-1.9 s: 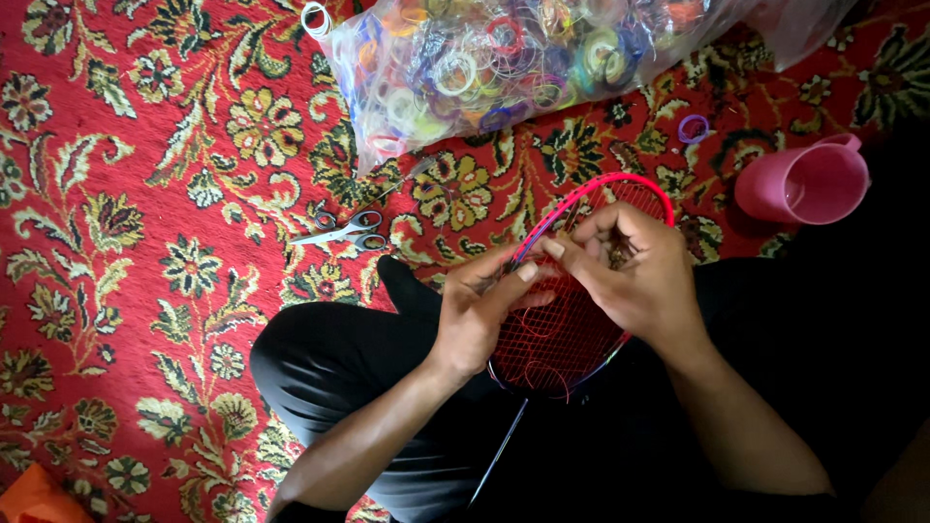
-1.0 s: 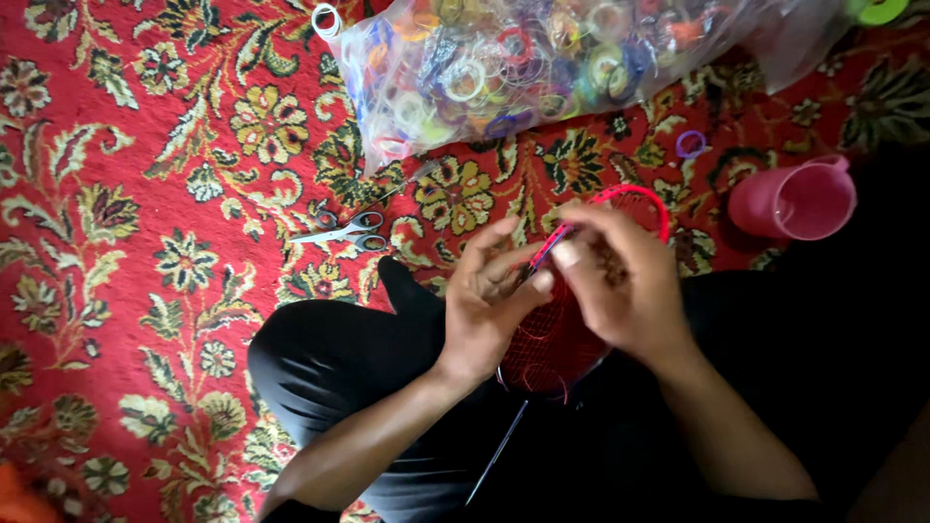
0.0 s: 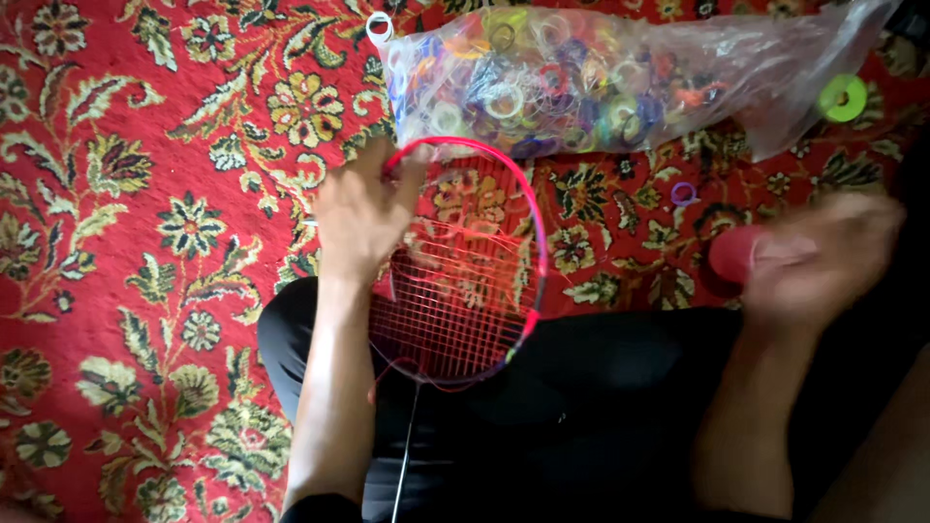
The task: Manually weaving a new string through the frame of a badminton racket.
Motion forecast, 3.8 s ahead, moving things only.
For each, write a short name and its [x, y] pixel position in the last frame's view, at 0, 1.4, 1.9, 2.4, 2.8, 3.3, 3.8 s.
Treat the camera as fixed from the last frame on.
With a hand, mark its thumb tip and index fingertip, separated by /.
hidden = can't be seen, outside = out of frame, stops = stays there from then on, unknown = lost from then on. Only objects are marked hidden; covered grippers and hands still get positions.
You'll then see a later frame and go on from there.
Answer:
pink badminton racket: [456, 263] [493, 252] [515, 259] [484, 238] [487, 243] [499, 245] [496, 243]
red racket string: [487, 247] [565, 255] [610, 297] [596, 270] [620, 265] [602, 280] [590, 280]
left hand: [422, 151]/[397, 184] [471, 147]/[458, 173] [479, 169]/[470, 194] [435, 154]/[423, 184] [440, 162]/[421, 191] [458, 169]/[442, 195] [440, 165]/[425, 194]
right hand: [823, 232]/[824, 227] [636, 237]/[633, 251] [653, 238]/[658, 259] [625, 258]/[668, 278] [859, 192]/[845, 213] [603, 268]/[601, 252] [784, 251]/[771, 234]

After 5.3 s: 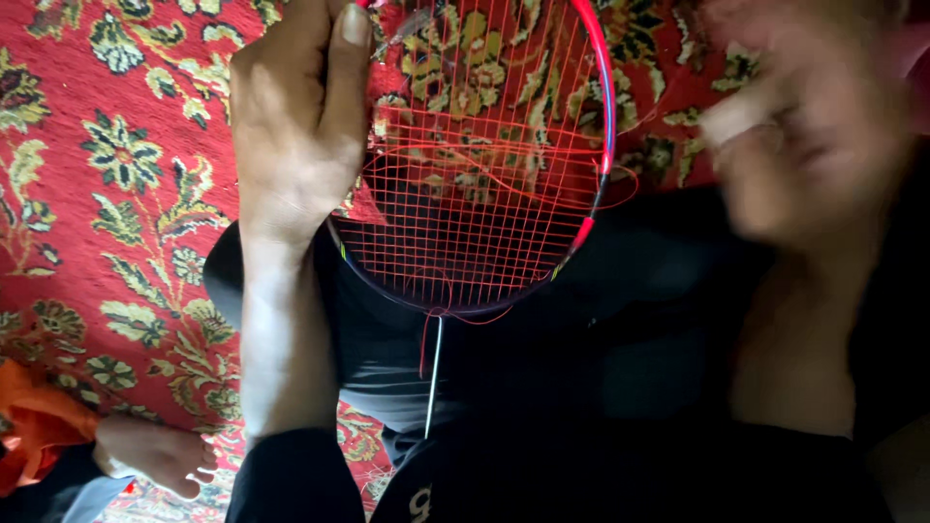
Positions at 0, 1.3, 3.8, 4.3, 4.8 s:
pink badminton racket: [469, 141] [478, 140] [459, 173] [464, 181] [457, 180]
red racket string: [618, 157] [611, 153] [621, 173] [620, 186] [617, 150]
left hand: [352, 14]/[341, 77] [392, 59]/[372, 34] [356, 31]/[333, 99] [373, 37]/[352, 96] [366, 35]/[347, 91]
right hand: [728, 106]/[735, 68] [624, 132]/[617, 124] [676, 122]/[660, 123] [868, 84]/outside [645, 151]/[647, 130]

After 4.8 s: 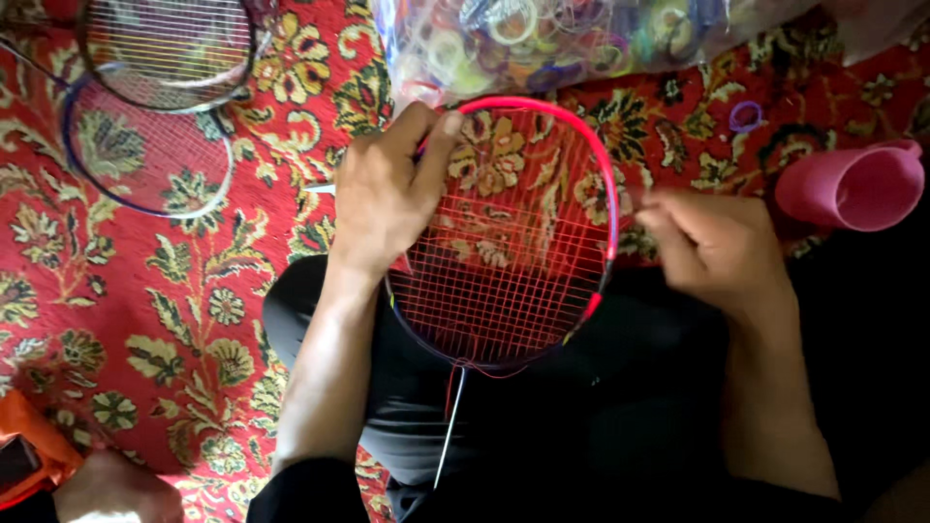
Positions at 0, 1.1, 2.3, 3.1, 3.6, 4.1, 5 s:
pink badminton racket: [500, 232] [482, 240] [529, 236] [507, 252] [501, 243] [514, 267] [512, 263]
red racket string: [625, 218] [676, 217] [693, 301] [711, 336] [653, 239] [659, 264] [649, 281]
left hand: [456, 124]/[431, 160] [468, 178]/[419, 175] [605, 320]/[626, 315] [596, 409]/[644, 433] [504, 155]/[465, 99] [506, 158]/[492, 147] [505, 157]/[480, 137]
right hand: [646, 219]/[647, 205] [792, 173]/[778, 178] outside outside/[907, 115] [705, 185]/[718, 181] [668, 266]/[665, 270] [621, 267]/[608, 219]

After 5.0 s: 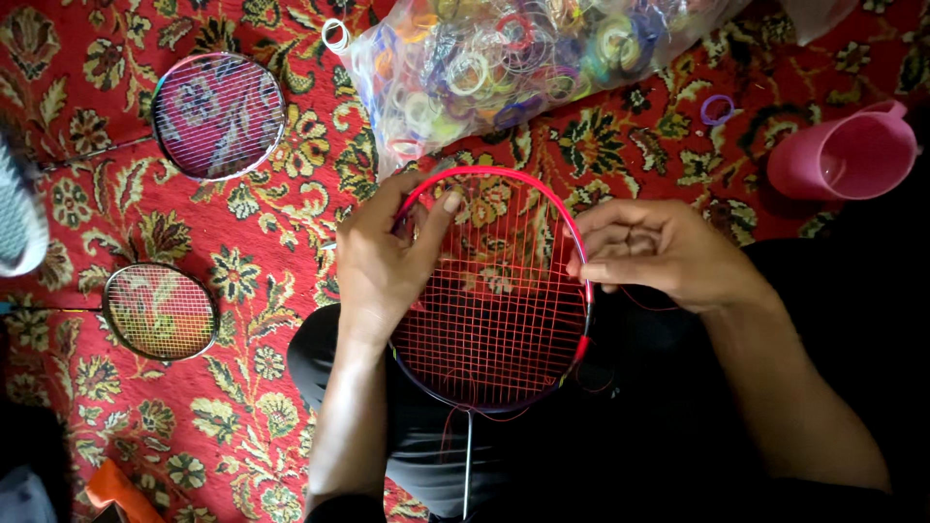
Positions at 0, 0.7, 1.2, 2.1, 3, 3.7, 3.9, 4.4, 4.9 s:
pink badminton racket: [490, 289] [496, 288] [520, 284] [547, 292] [569, 303] [569, 308] [573, 310] [574, 316] [580, 316]
red racket string: [618, 288] [568, 261] [583, 252] [587, 236] [587, 237] [577, 237] [572, 240] [560, 257] [570, 261]
left hand: [453, 199]/[431, 185] [435, 198]/[425, 188] [466, 216]/[457, 186] [526, 237]/[513, 192] [548, 248]/[539, 203] [555, 256]/[555, 210] [560, 257]/[558, 210] [538, 255]/[553, 220] [527, 250]/[540, 222]
right hand: [587, 278]/[570, 235] [576, 272]/[557, 230] [592, 261]/[578, 199] [597, 240]/[589, 174] [594, 233]/[578, 171] [579, 232]/[565, 190] [582, 236]/[567, 196] [571, 248]/[553, 214] [566, 246]/[556, 224]

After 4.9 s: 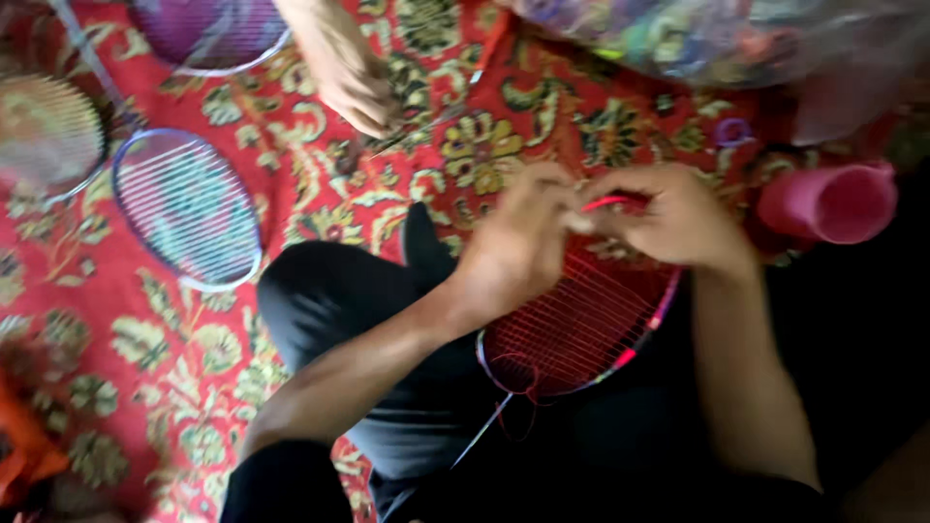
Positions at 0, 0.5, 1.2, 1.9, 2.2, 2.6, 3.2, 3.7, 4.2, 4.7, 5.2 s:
pink badminton racket: [580, 296] [620, 257] [629, 257] [530, 255] [501, 235] [514, 244] [516, 244] [515, 247] [518, 240] [529, 241] [536, 248]
red racket string: [584, 240] [632, 243] [605, 228] [643, 301] [612, 289] [650, 268] [645, 268] [637, 267] [623, 252] [616, 231] [606, 223]
left hand: [553, 218]/[572, 191] [579, 228]/[590, 183] [590, 232]/[602, 182] [550, 145]/[536, 140] [504, 111]/[469, 119] [523, 128]/[499, 128] [527, 125]/[501, 132] [527, 130]/[501, 135] [493, 127]/[492, 131] [497, 130]/[521, 116] [522, 144]/[541, 128]
right hand: [583, 224]/[579, 200] [673, 236]/[668, 222] [618, 193]/[628, 196] [774, 201]/[771, 206] [757, 193]/[747, 185] [631, 233]/[631, 235] [628, 231]/[629, 228] [634, 248]/[630, 226] [614, 235]/[618, 199] [620, 230]/[621, 188] [608, 232]/[615, 186]

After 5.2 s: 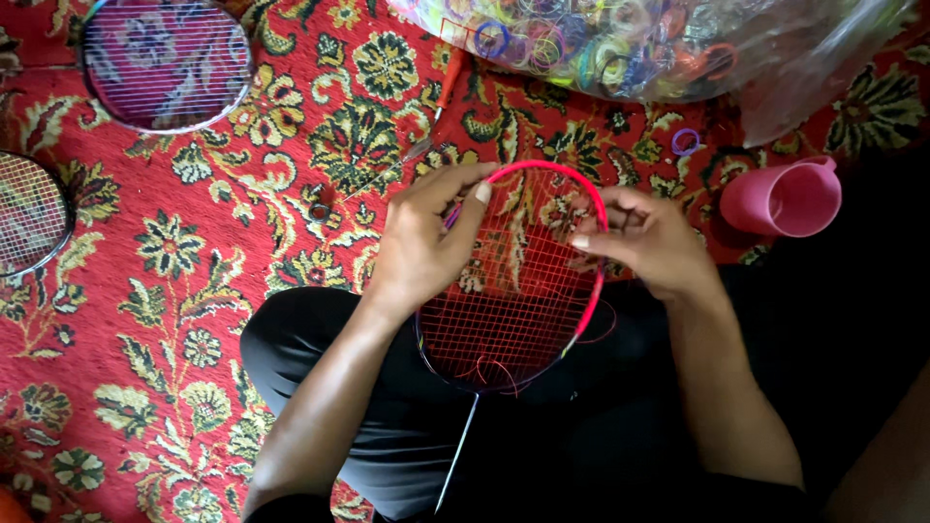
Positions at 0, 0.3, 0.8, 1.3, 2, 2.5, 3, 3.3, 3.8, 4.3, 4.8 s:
pink badminton racket: [510, 278] [520, 283] [536, 295] [549, 303] [560, 311] [568, 319] [579, 325] [585, 329] [590, 328] [590, 332] [607, 297]
red racket string: [575, 244] [579, 240] [583, 236] [581, 239] [576, 243] [583, 262] [588, 269] [598, 278] [596, 278] [599, 285] [598, 239]
left hand: [482, 184]/[498, 166] [491, 189]/[509, 170] [517, 203]/[532, 184] [532, 213]/[552, 194] [549, 223]/[569, 204] [569, 241]/[578, 223] [570, 252]/[578, 243] [582, 263]/[586, 244] [572, 269]/[592, 251] [577, 263]/[580, 260] [568, 268]/[569, 224]
right hand: [578, 253]/[580, 208] [585, 250]/[586, 190] [590, 238]/[591, 180] [589, 243]/[589, 186] [586, 242]/[581, 187] [578, 258]/[564, 206] [576, 253]/[566, 213] [587, 262]/[564, 215] [575, 258]/[558, 213] [586, 269]/[547, 207] [591, 214]/[592, 214]

